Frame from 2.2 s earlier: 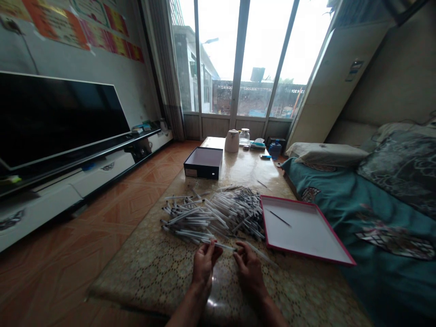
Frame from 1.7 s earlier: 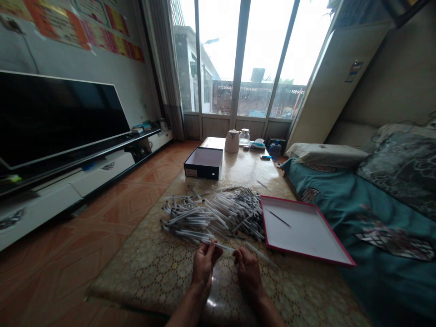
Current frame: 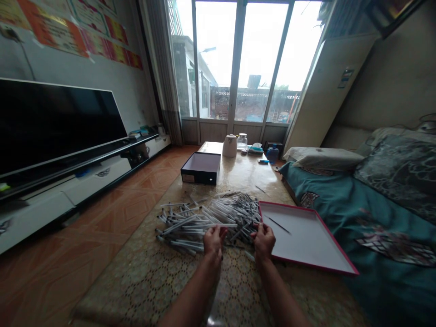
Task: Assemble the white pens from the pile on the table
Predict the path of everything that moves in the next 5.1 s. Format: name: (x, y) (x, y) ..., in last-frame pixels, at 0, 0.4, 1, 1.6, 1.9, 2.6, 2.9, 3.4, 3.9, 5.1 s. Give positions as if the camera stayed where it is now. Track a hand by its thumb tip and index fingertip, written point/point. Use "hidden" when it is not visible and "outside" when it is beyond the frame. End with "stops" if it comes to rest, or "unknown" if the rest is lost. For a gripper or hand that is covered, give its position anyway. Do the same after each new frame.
white pen: hidden hidden (199, 245) (221, 266) (223, 263) (193, 242) (212, 237) (217, 254) stops
left hand: (220, 224)/(220, 227) (212, 235)/(211, 233) (192, 249)/(200, 244) (220, 269)/(222, 267) (219, 269)/(221, 268) (196, 244)/(194, 250) (217, 236)/(216, 237) (211, 252)/(210, 250) stops
right hand: (259, 222)/(257, 224) (252, 238)/(250, 235) (242, 253)/(239, 250) (227, 272)/(225, 273) (229, 268)/(229, 272) (262, 235)/(261, 238) (243, 219)/(242, 218) (236, 256)/(234, 270) (239, 258)/(236, 273) (239, 260)/(236, 265)

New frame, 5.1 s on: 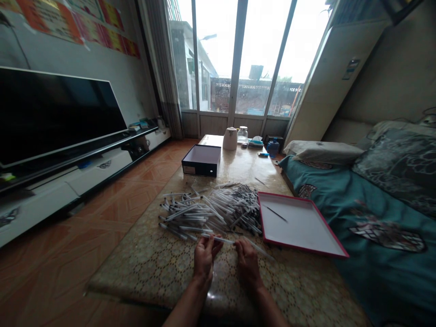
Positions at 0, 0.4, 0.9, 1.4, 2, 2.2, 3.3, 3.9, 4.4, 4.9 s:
white pen: hidden hidden hidden hidden hidden hidden hidden (212, 233) (222, 249) (227, 243)
left hand: (214, 236)/(213, 236) (214, 235)/(213, 236) (214, 235)/(213, 236) (214, 235)/(213, 236) (216, 236)/(214, 236) (214, 236)/(213, 236) (211, 231)/(210, 226) (206, 237)/(211, 237) (220, 254)/(220, 253) (223, 247)/(223, 247)
right hand: (237, 243)/(235, 248) (238, 243)/(234, 249) (236, 245)/(234, 239) (238, 245)/(233, 243) (237, 246)/(236, 248) (241, 245)/(239, 246) (249, 217)/(251, 214) (232, 244)/(228, 238) (228, 255)/(227, 256) (231, 247)/(232, 251)

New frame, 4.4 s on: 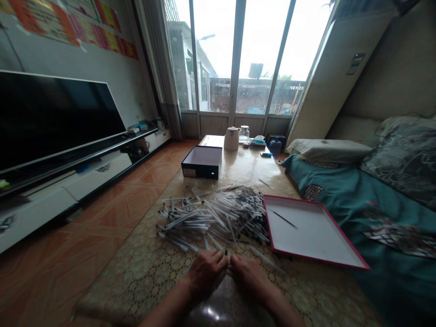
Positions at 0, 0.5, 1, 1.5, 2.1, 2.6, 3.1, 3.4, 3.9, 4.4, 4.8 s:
white pen: (227, 262) (232, 255) (233, 257) (231, 260) (220, 237) (221, 252) (222, 256) stops
left hand: (225, 267)/(225, 267) (228, 260)/(228, 260) (230, 261)/(228, 262) (226, 262)/(227, 262) (220, 240)/(223, 242) (219, 247)/(218, 246) (218, 253)/(218, 253) stops
right hand: (233, 268)/(233, 270) (236, 260)/(238, 264) (237, 260)/(239, 264) (236, 267)/(235, 270) (258, 228)/(257, 234) (245, 247)/(241, 259) (241, 257)/(241, 273) (244, 258)/(242, 266) (242, 259)/(242, 271) (245, 258)/(242, 271) (242, 261)/(240, 261)

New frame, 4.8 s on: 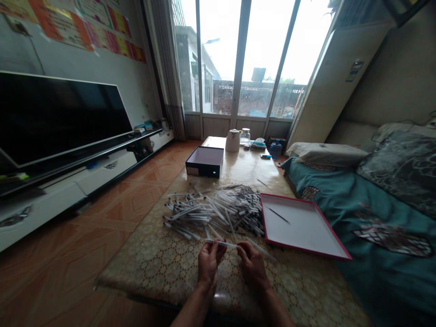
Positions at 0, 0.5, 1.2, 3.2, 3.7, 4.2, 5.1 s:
white pen: hidden hidden hidden (186, 232) (187, 234) (187, 234) (225, 249)
left hand: (218, 240)/(218, 241) (217, 240)/(217, 241) (217, 240)/(217, 241) (222, 229)/(221, 227) (180, 238)/(186, 232) (178, 239)/(184, 236) (223, 255)/(224, 253)
right hand: (238, 247)/(237, 248) (240, 247)/(237, 256) (239, 248)/(238, 244) (259, 241)/(261, 235) (247, 245)/(245, 244) (242, 247)/(239, 251) (232, 256)/(226, 251)

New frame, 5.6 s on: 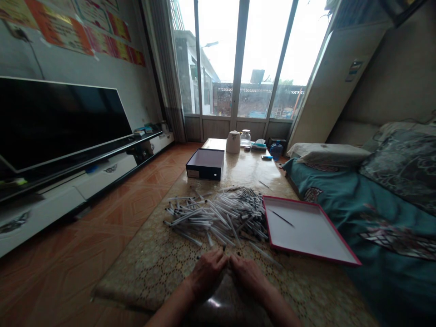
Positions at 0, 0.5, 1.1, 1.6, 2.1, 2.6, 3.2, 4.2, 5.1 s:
white pen: (228, 259) (231, 265) (204, 247) (221, 237) (221, 247) stops
left hand: (225, 267)/(226, 266) (224, 270)/(226, 272) (208, 253)/(207, 257) (224, 236)/(224, 237) (216, 243)/(215, 242) stops
right hand: (237, 266)/(231, 269) (241, 270)/(236, 277) (260, 261)/(264, 270) (252, 212)/(252, 208) (241, 248)/(239, 263) (237, 254)/(237, 254) (240, 252)/(237, 261) (240, 254)/(237, 256) (240, 256)/(239, 255)

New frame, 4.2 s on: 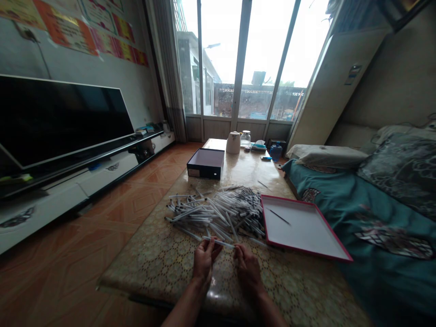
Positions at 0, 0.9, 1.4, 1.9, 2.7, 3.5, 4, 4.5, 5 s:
white pen: (219, 242) (219, 242) (212, 236) (225, 209) hidden hidden hidden hidden hidden
white pen: hidden hidden hidden hidden (195, 238) (228, 245) (230, 246) (225, 237) (221, 229)
left hand: (216, 239)/(215, 240) (215, 238)/(215, 240) (208, 234)/(207, 234) (224, 205)/(223, 207) (193, 239)/(200, 235) (226, 251)/(227, 249) (227, 251)/(227, 251) unknown
right hand: (237, 249)/(234, 251) (238, 251)/(236, 250) (254, 241)/(253, 244) (263, 204)/(262, 207) (242, 244)/(238, 245) (233, 253)/(230, 254) (236, 250)/(235, 254) unknown

